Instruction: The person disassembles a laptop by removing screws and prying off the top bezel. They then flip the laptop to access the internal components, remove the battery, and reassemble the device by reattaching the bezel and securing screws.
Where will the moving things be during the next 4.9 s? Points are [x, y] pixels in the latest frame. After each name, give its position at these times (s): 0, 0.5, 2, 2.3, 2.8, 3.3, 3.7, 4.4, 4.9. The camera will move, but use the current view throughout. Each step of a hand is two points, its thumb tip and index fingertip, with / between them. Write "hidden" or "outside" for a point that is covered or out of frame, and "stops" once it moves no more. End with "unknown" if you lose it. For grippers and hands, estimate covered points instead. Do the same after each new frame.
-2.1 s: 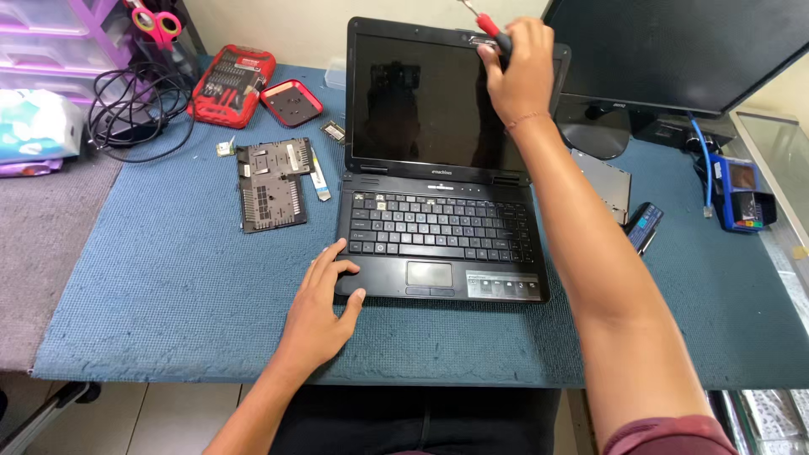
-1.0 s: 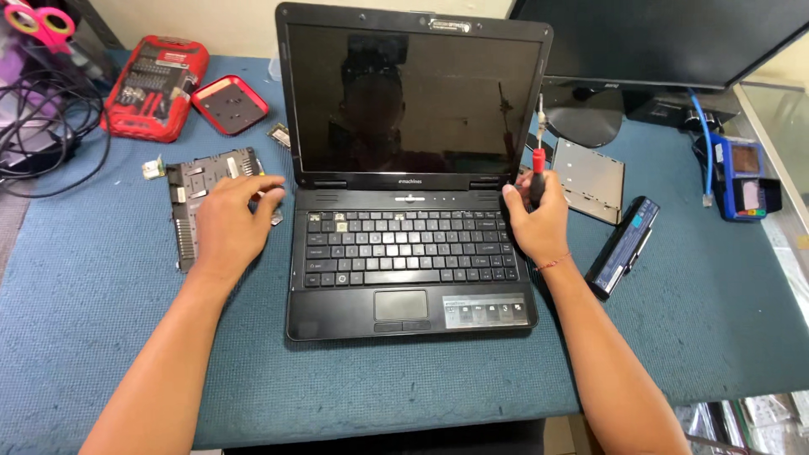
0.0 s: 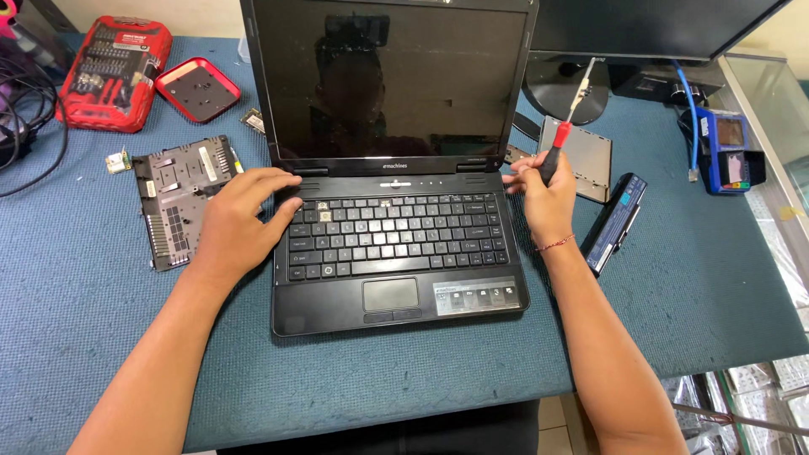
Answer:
red and black screwdriver: [561, 134] [573, 135] [548, 134] [548, 135] [544, 136] [537, 138] [540, 137] [545, 123] [545, 123]
left hand: [298, 197]/[299, 182] [285, 191]/[284, 171] [270, 182]/[262, 149] [271, 183]/[262, 149] [278, 185]/[264, 150] [281, 186]/[265, 150] [281, 188]/[265, 150] [283, 168]/[283, 141] [280, 169]/[279, 146]
right hand: [526, 166]/[535, 162] [529, 168]/[542, 162] [512, 170]/[522, 164] [512, 172]/[522, 165] [509, 173]/[520, 167] [506, 173]/[516, 172] [508, 173]/[520, 170] [501, 164]/[518, 153] [504, 162]/[521, 154]

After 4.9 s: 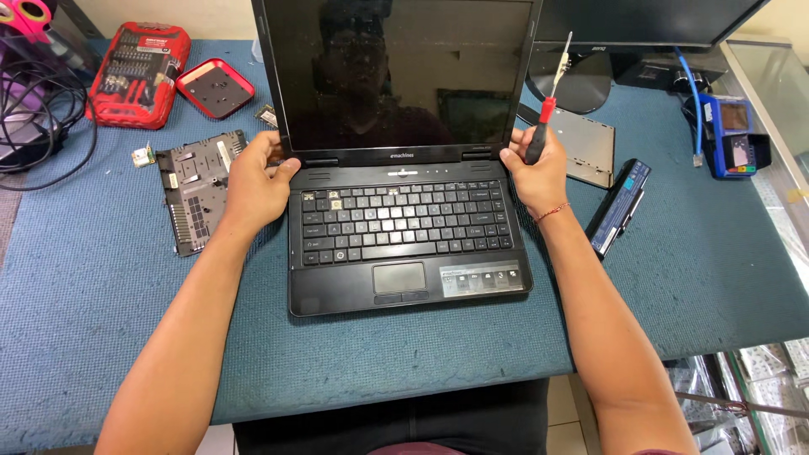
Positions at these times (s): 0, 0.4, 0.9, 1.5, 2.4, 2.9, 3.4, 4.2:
red and black screwdriver: [547, 110] [544, 115] [539, 118] [540, 121] [423, 203] [400, 214] [399, 221] [392, 221]
left hand: [293, 158]/[291, 137] [293, 161]/[292, 142] [297, 162]/[296, 143] [291, 175]/[278, 136] [359, 213]/[359, 201] [366, 211]/[366, 204] [371, 228]/[364, 217] [353, 203]/[356, 200]
right hand: [508, 150]/[524, 141] [508, 151]/[525, 148] [505, 149]/[522, 152] [509, 151]/[522, 157] [438, 203]/[442, 196] [414, 219]/[420, 213] [417, 226]/[420, 219] [416, 224]/[414, 216]

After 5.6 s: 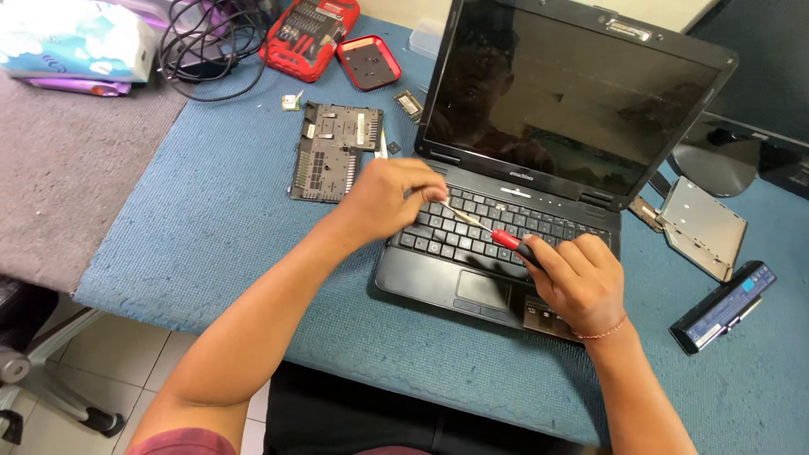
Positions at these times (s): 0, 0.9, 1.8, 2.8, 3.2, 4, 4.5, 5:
red and black screwdriver: [504, 239] [551, 242] [341, 185] [344, 180] [343, 181] [342, 185] [337, 168] [301, 229]
left hand: [446, 191]/[453, 192] [308, 120]/[313, 124] [279, 121]/[269, 121] [243, 101]/[247, 116] [267, 129]/[265, 122] [271, 117]/[265, 102] [322, 128]/[326, 131] [335, 203]/[329, 206]
right hand: [531, 255]/[530, 239] [556, 265]/[562, 249] [359, 210]/[358, 210] [366, 202]/[356, 206] [365, 202]/[355, 207] [364, 208]/[357, 205] [352, 215]/[355, 192] [374, 167]/[387, 154]

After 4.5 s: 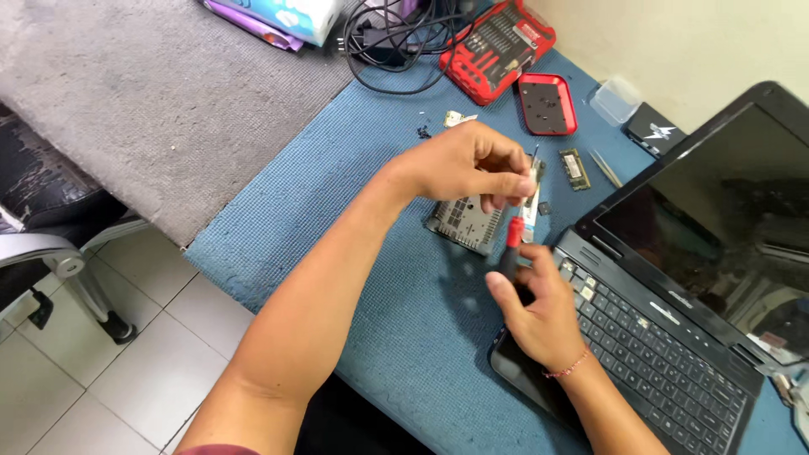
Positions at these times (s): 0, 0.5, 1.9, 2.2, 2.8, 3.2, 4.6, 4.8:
red and black screwdriver: [514, 233] [450, 282] [502, 330] stops
flat metal pry tool: [531, 217] [531, 208] [749, 352] outside [806, 404] [782, 396] hidden hidden
left hand: [526, 190]/[527, 192] [493, 266]/[482, 264] [600, 305]/[609, 284] [681, 372]/[691, 348] [768, 406]/[784, 384] [776, 411]/[795, 390] [750, 398]/[759, 384] [767, 406]/[773, 389]
right hand: [492, 274]/[503, 250] [523, 225]/[544, 218] [760, 375]/[760, 356] outside outside [804, 412]/[794, 392] [740, 399]/[772, 383] [757, 404]/[767, 381]

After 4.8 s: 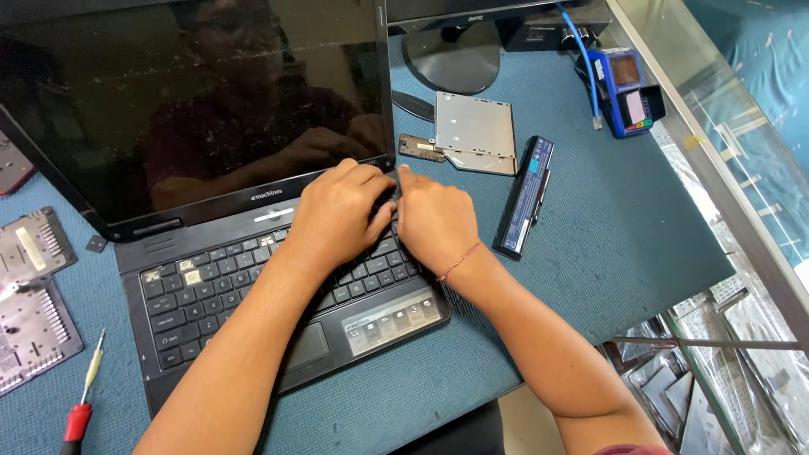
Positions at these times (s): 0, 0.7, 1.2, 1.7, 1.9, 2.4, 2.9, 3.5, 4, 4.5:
left hand: [391, 204]/[387, 187] [392, 204]/[391, 170] [391, 206]/[390, 172] [392, 207]/[391, 173] [389, 208]/[387, 172] [386, 208]/[384, 171] [377, 196]/[382, 180] stops
right hand: [405, 200]/[404, 174] [414, 191]/[405, 175] [423, 181]/[406, 179] [422, 178]/[402, 173] [421, 187]/[410, 190] [403, 177]/[405, 186] [404, 173]/[412, 189] stops

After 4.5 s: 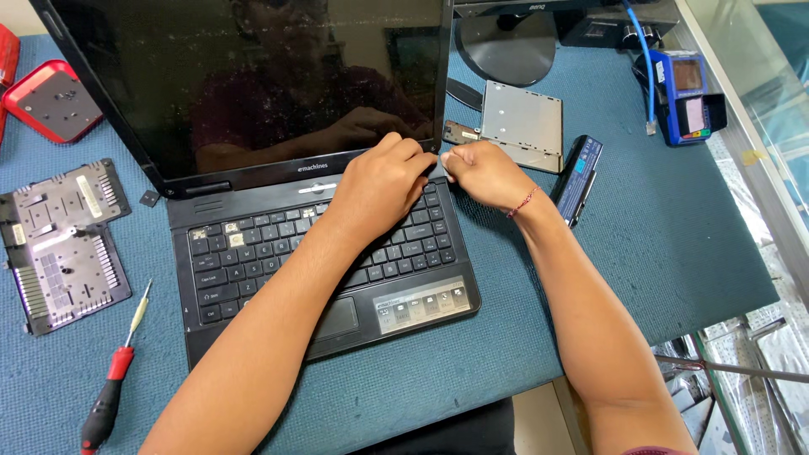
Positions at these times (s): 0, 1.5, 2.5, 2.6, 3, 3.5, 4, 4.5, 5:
flat metal pry tool: [446, 164] [459, 167] [458, 175] stops
left hand: [421, 181]/[425, 166] [389, 147]/[372, 156] [321, 54]/outside [306, 40]/outside unknown
right hand: [450, 161]/[455, 183] [461, 169]/[451, 160] [435, 179]/[450, 173] [434, 180]/[451, 175] [434, 183]/[451, 174] [434, 187]/[447, 180] [438, 190]/[453, 186] stops

